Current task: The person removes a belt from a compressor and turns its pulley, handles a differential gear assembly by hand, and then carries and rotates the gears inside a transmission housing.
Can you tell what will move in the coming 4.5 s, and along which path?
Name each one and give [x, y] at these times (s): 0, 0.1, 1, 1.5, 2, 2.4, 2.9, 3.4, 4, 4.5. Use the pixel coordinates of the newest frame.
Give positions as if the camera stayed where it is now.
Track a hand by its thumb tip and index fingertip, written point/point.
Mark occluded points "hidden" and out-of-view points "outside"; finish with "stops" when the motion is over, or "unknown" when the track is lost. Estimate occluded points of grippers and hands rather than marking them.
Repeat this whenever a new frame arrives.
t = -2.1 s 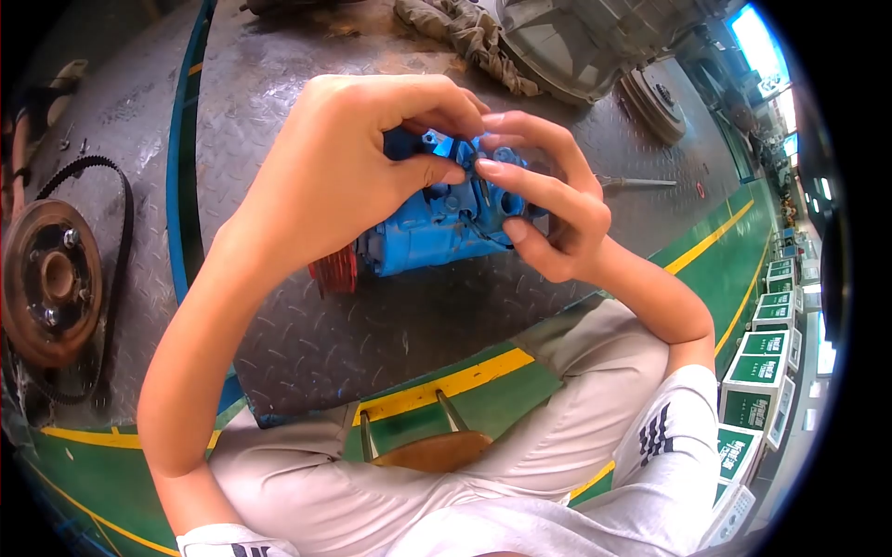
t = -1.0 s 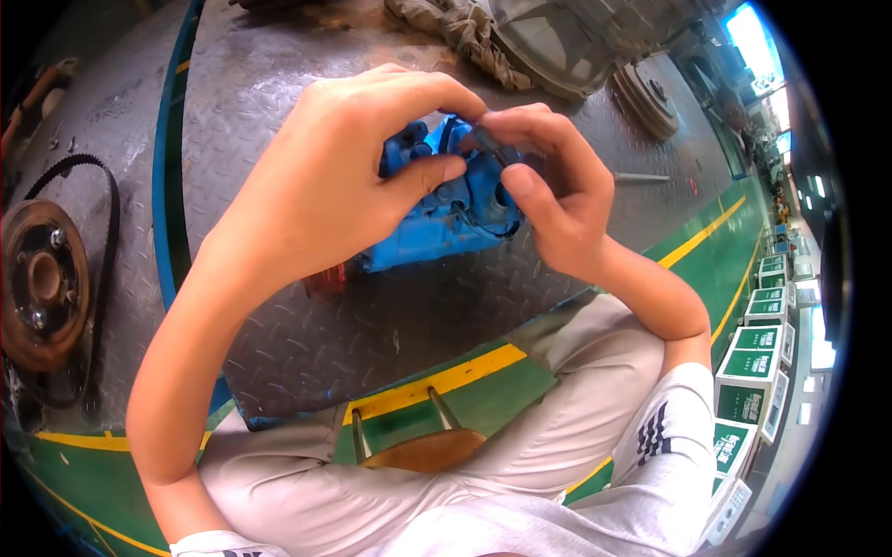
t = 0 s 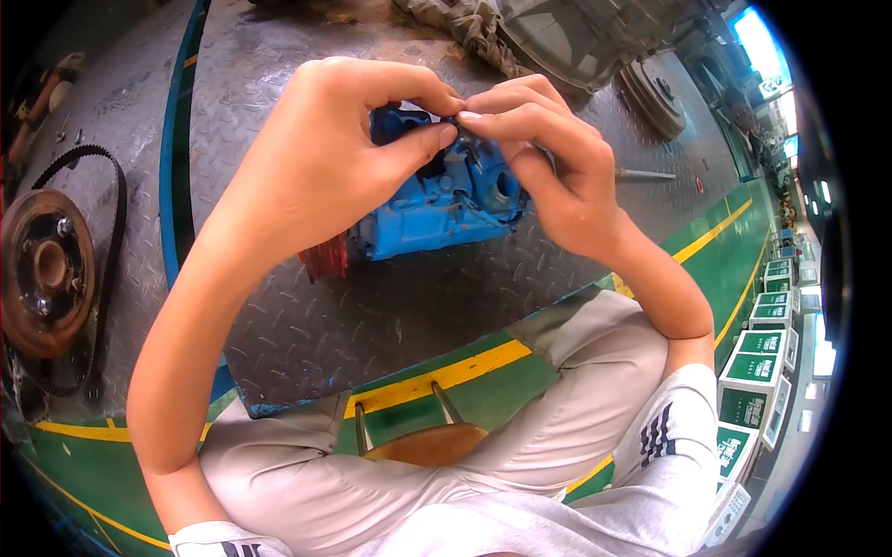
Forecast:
blue compressor with red pulley: [421, 199] [424, 199] [431, 164] [441, 193] [462, 201] [442, 193] [478, 191] [491, 199] [492, 198] [499, 188]
right hand: [507, 145]/[473, 126] [518, 144]/[473, 126] [509, 102]/[478, 64] [515, 157]/[495, 115] [522, 158]/[504, 122] [522, 167]/[497, 128] [516, 165]/[499, 100] [516, 172]/[502, 123] [511, 181]/[501, 118] unknown

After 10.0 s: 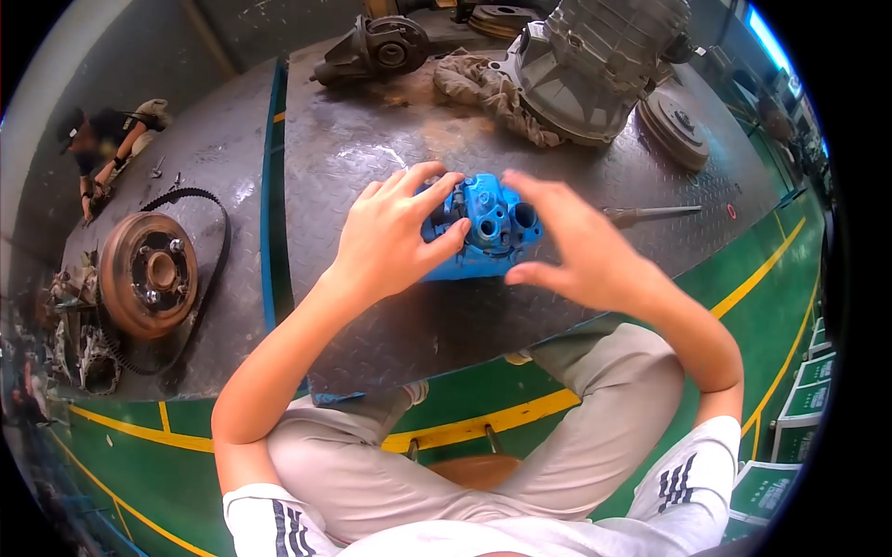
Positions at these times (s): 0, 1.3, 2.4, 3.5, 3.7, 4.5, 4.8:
blue compressor with red pulley: [471, 233] [556, 151] [605, 147] stops
dark metal differential gear assembly: [378, 50] [378, 50] [383, 58] [401, 91] [417, 118] [426, 205] [440, 206]
left hand: [464, 225]/[454, 178] [543, 161]/[501, 113] [373, 56]/[353, 56] [386, 119]/[371, 118] [403, 161]/[385, 161] [358, 216]/[356, 194] [398, 247]/[416, 227]
right hand: [518, 265]/[524, 170] [588, 186]/[595, 113] [426, 57]/[437, 19] [416, 113]/[450, 70] [439, 152]/[474, 103] [473, 205]/[464, 158] [498, 198]/[488, 155]

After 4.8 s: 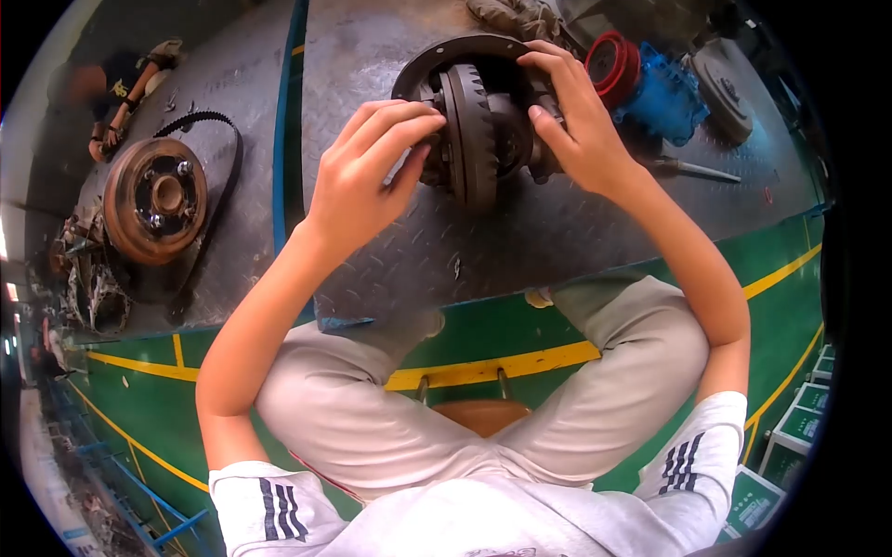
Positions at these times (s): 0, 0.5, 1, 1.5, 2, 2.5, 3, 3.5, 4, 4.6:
dark metal differential gear assembly: [471, 118] [493, 118] [493, 118] [484, 117] [483, 118] [484, 114] [489, 111] [500, 115] [491, 125] [470, 125]
left hand: [421, 148]/[442, 123] [426, 137]/[444, 126] [403, 150]/[419, 126] [390, 155]/[398, 130] [426, 194]/[402, 95] [460, 203]/[453, 76] [497, 163]/[448, 71] [477, 107]/[446, 26] [438, 61]/[428, 26] [430, 53]/[438, 32]
right hand: [538, 108]/[528, 60] [550, 108]/[534, 59] [549, 106]/[526, 76] [521, 147]/[516, 77] [542, 164]/[529, 68] [515, 150]/[517, 65] [509, 103]/[508, 56] [513, 93]/[518, 41] [521, 75]/[521, 62] [487, 75]/[478, 53]

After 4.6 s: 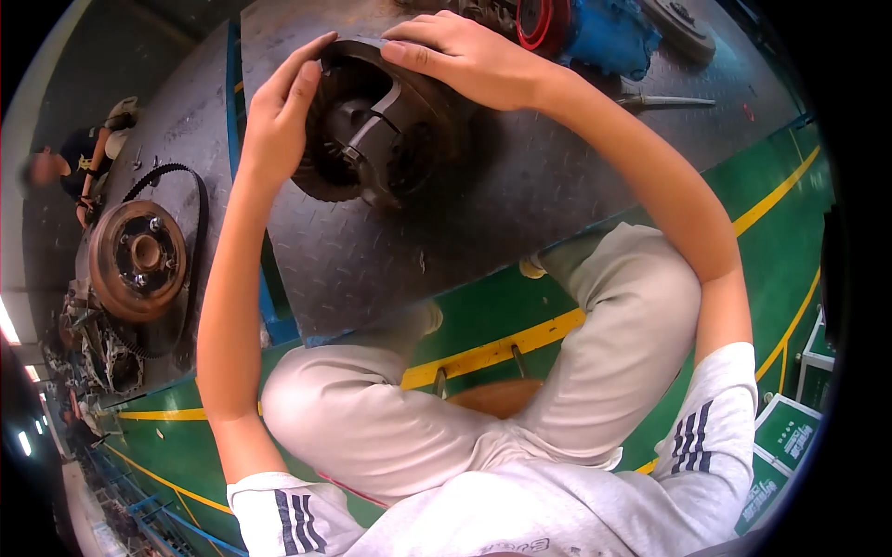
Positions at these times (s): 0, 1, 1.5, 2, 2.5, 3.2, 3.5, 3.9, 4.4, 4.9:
dark metal differential gear assembly: [379, 118] [366, 82] [390, 94] [384, 105] [383, 152] [373, 131] [350, 137] [361, 146] [348, 157] [336, 145]
left hand: [321, 60]/[331, 35] [310, 25]/[332, 29] [316, 55]/[320, 58] [303, 97]/[298, 102] [344, 172]/[293, 116] [347, 146]/[304, 111] [316, 144]/[298, 100] [302, 124]/[321, 104] [277, 122]/[306, 92] [275, 140]/[266, 133]
right hand: [381, 62]/[383, 41] [363, 2]/[360, 11] [386, 16]/[373, 21] [353, 24]/[355, 37] [336, 95]/[334, 98] [417, 97]/[413, 83] [407, 140]/[405, 110] [432, 159]/[432, 134] [379, 152]/[339, 91] [325, 106]/[295, 93]

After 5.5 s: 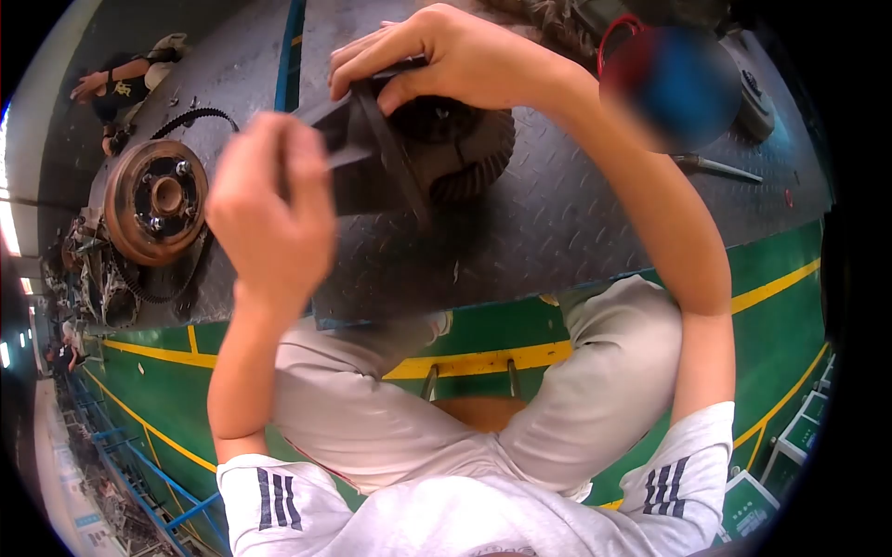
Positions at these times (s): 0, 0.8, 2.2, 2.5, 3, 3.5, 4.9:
dark metal differential gear assembly: [397, 153] [372, 195] [372, 190] [374, 189] [365, 193] [358, 195] [384, 236]
left hand: [326, 133]/[312, 139] [281, 133]/[327, 137] [357, 218]/[328, 130] [363, 245]/[342, 199] [367, 245]/[345, 212] [339, 212]/[309, 168] [390, 302]/[387, 274]
right hand: [377, 100]/[343, 83] [365, 89]/[379, 77] [379, 89]/[375, 86] [404, 95]/[400, 80] [415, 121]/[441, 106] [430, 224]/[442, 200] [440, 221]/[395, 144]

